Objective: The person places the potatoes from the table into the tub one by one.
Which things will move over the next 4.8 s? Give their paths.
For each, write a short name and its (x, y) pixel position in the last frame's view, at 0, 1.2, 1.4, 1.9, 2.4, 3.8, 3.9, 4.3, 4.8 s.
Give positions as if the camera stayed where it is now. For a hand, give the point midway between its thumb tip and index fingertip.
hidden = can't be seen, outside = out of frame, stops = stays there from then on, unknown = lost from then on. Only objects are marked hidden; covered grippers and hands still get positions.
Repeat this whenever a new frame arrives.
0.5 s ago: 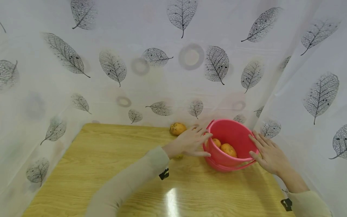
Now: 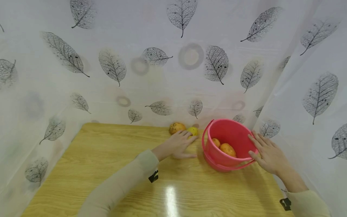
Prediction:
yellow potato: (178, 149) (178, 149) (178, 149) (179, 148) (179, 149) (187, 153) (188, 152) (193, 149) (200, 145)
left hand: (198, 146) (183, 148) (182, 148) (182, 148) (182, 148) (191, 152) (192, 151) (197, 147) (204, 143)

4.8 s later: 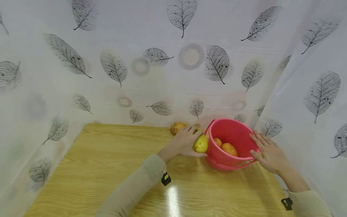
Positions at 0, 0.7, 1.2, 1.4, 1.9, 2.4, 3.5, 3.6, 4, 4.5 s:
yellow potato: (201, 144) (214, 140) (221, 139) (224, 139) (228, 141) (229, 141) (223, 148) stops
left hand: (205, 143) (219, 139) (226, 140) (230, 140) (233, 142) (234, 143) (229, 141) (226, 139) (213, 132) (197, 133)

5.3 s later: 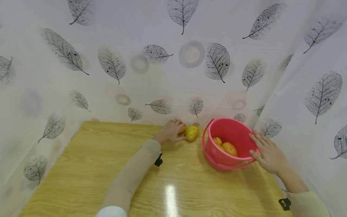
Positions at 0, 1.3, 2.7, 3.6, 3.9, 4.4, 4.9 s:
orange-brown potato: (182, 128) (180, 132) (176, 137) (183, 138) (189, 137) (196, 134) (204, 129)
left hand: (186, 132) (182, 135) (177, 138) (185, 138) (190, 137) (198, 134) (206, 129)

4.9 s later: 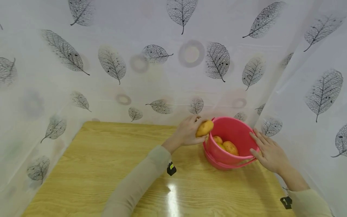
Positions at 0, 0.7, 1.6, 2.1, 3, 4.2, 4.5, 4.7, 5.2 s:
orange-brown potato: (204, 128) (219, 129) (228, 133) (228, 133) (224, 135) stops
left hand: (207, 128) (222, 130) (230, 134) (229, 134) (226, 134) (202, 129) (198, 130) (195, 131) (196, 134)

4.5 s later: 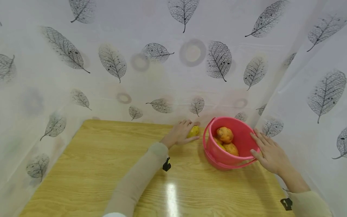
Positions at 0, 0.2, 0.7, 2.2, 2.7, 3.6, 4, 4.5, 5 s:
yellow potato with dark specks: (194, 131) (194, 131) (194, 131) (192, 133) (192, 137) (188, 140) (192, 140) (197, 136) (204, 133)
left hand: (199, 130) (196, 130) (196, 134) (194, 134) (193, 137) (190, 140) (193, 140) (199, 136) (207, 134)

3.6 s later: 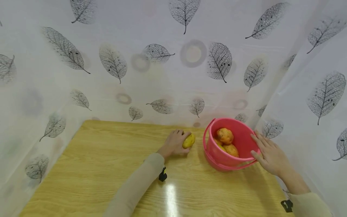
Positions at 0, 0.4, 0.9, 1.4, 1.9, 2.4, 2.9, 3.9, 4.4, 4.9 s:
yellow potato with dark specks: (189, 141) (192, 141) (197, 137) (205, 134) (217, 135) (230, 140) (234, 142) (236, 154) stops
left hand: (190, 141) (194, 141) (199, 137) (207, 135) (220, 136) (232, 141) (236, 143) (233, 145) (227, 145) (218, 146)

